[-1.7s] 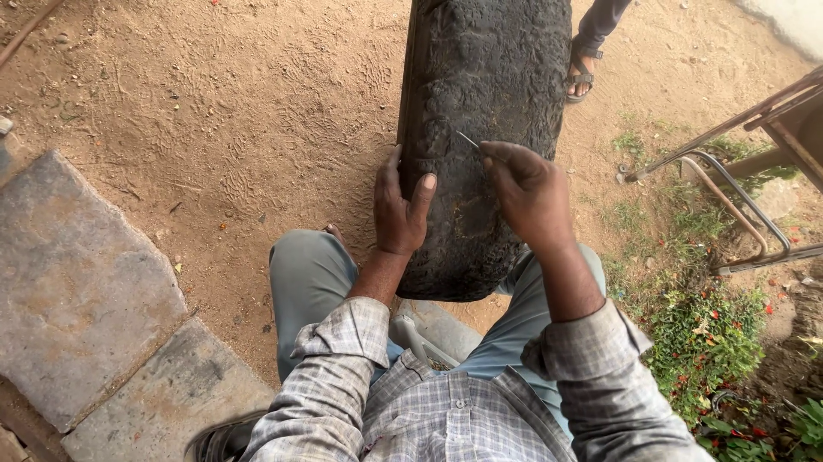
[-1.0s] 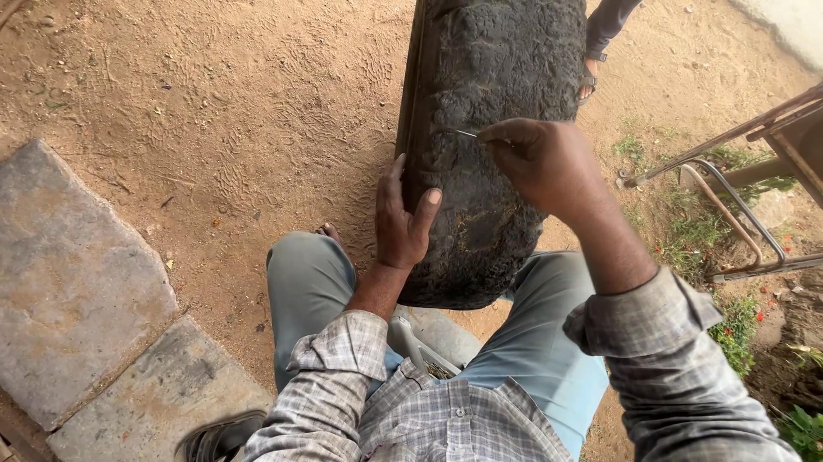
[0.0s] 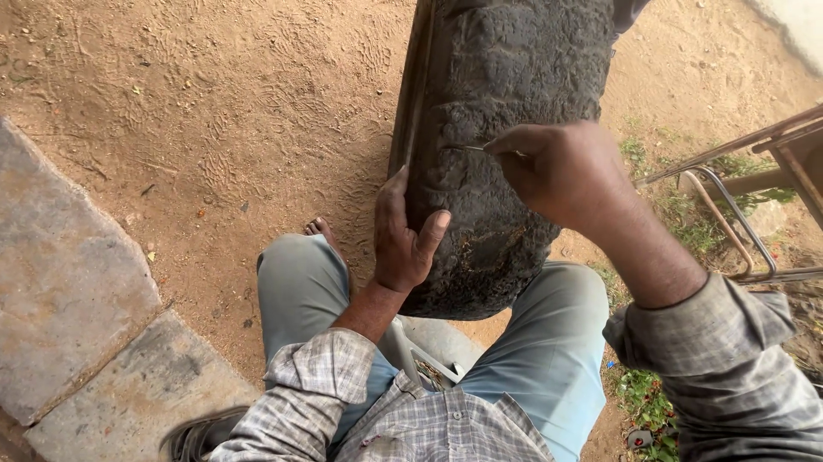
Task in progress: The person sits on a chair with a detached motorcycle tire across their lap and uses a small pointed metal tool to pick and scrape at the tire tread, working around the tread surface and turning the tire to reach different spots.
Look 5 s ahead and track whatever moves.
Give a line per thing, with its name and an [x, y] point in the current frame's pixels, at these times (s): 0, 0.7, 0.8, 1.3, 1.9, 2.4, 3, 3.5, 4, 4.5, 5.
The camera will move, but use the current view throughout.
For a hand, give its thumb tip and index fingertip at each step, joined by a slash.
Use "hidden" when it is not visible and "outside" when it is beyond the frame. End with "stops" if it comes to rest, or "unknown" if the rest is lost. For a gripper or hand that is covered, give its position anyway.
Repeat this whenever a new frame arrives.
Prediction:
worn black tire: [499, 128] [506, 145] stops
small pointed metal tool: [473, 148] [480, 150] [480, 152] [497, 187] [485, 165] [482, 161] [478, 158] [477, 161] [488, 146] [504, 162] [506, 164]
right hand: [498, 152]/[496, 152] [508, 158]/[497, 148] [507, 162]/[496, 152] [525, 203]/[516, 194] [507, 186]/[501, 173] [495, 164]/[490, 166] [494, 152]/[488, 154] [497, 156]/[486, 147] [518, 156]/[507, 152] [532, 180]/[523, 166] [528, 182]/[519, 168]

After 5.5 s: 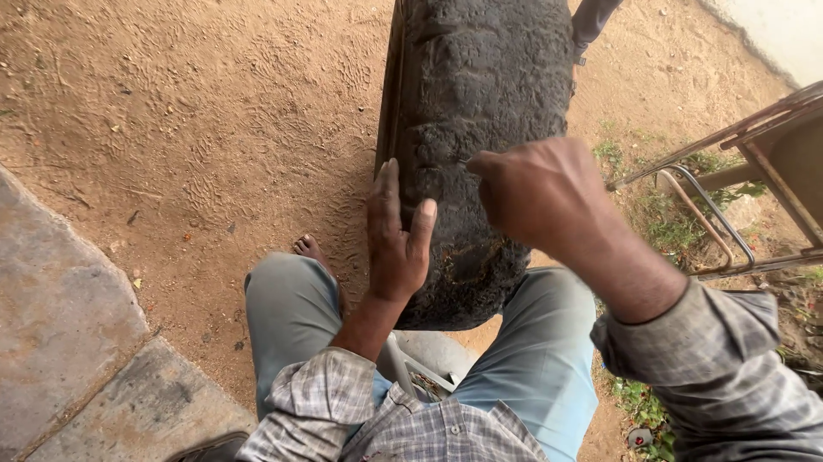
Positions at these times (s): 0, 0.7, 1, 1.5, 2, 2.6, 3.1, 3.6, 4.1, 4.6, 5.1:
worn black tire: [473, 141] [475, 137] [480, 143] [477, 148] [478, 150] [483, 148] [480, 154] [484, 161] [481, 164] [478, 159] [480, 153]
right hand: [498, 170]/[489, 176] [498, 175]/[484, 161] [482, 180]/[469, 169] [494, 158]/[480, 159] [488, 158]/[479, 152] [482, 148]/[471, 143] [501, 160]/[489, 156] [495, 175]/[486, 166] [493, 187]/[490, 197] [487, 198]/[480, 193] [474, 199]/[471, 185]

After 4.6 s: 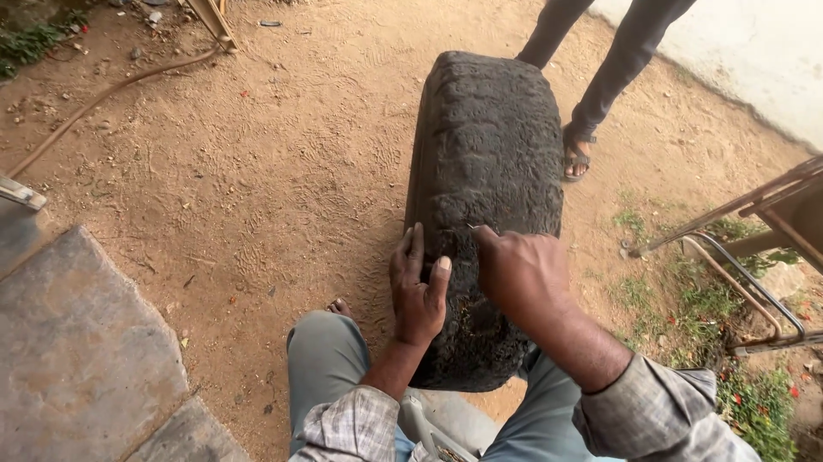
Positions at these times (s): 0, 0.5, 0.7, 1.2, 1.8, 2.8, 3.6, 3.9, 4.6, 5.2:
small pointed metal tool: [472, 227] [472, 229] [473, 230] [471, 227] [465, 284] [457, 270] [464, 257] [464, 258] [467, 259] hidden
left hand: [445, 264]/[417, 229] [442, 262]/[415, 227] [442, 261]/[415, 226] [442, 260]/[415, 225] [438, 258]/[413, 223] [424, 258]/[410, 225] [433, 246]/[419, 214] [431, 247]/[419, 214] [432, 254]/[420, 220] [425, 248]/[412, 216]
right hand: [495, 248]/[489, 244] [482, 248]/[479, 237] [481, 250]/[480, 237] [478, 256]/[477, 238] [483, 304]/[476, 288] [470, 295]/[465, 277] [471, 286]/[469, 266] [474, 288]/[471, 266] [478, 283]/[474, 262] [477, 268]/[495, 287]

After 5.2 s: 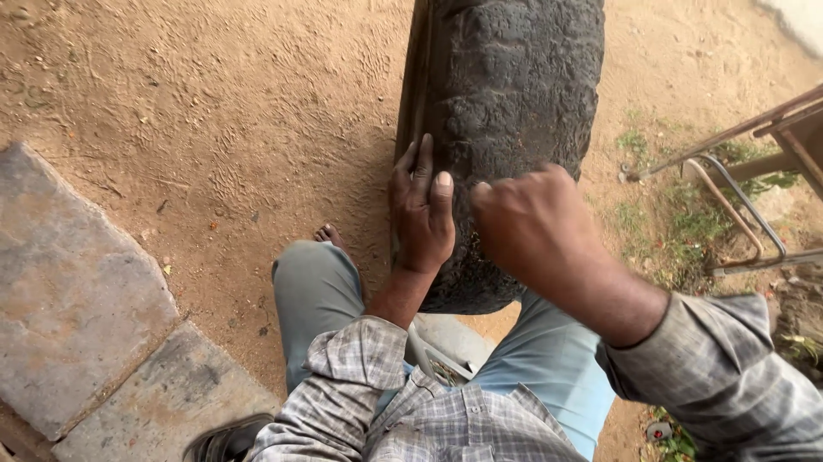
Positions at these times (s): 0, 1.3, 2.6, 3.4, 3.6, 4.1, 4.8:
worn black tire: [502, 131] [510, 150] [479, 99] [508, 150] [508, 149] [510, 145] [522, 152]
small pointed metal tool: hidden [484, 193] hidden [479, 189] [478, 191] [498, 182] [519, 175]
left hand: [442, 180]/[424, 141] [446, 183]/[430, 144] [443, 199]/[421, 167] [438, 180]/[422, 140] [439, 180]/[425, 141] [439, 181]/[424, 141] [473, 196]/[458, 176]
right hand: [500, 205]/[519, 226] [507, 216]/[496, 198] [453, 225]/[460, 228] [494, 233]/[485, 195] [494, 228]/[490, 196] [511, 212]/[507, 195] [522, 209]/[532, 184]

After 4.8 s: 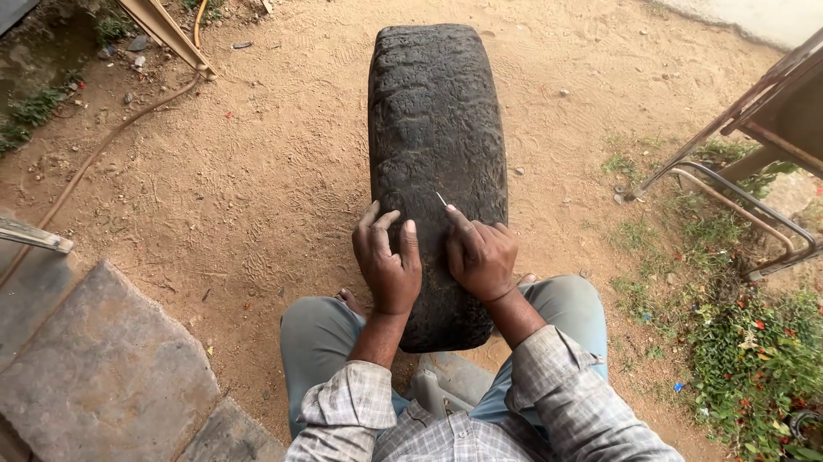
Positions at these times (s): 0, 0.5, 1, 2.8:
worn black tire: [438, 182] [441, 181] [443, 180] [431, 209]
left hand: [409, 225]/[395, 212] [415, 223]/[404, 214] [410, 226]/[403, 225] outside

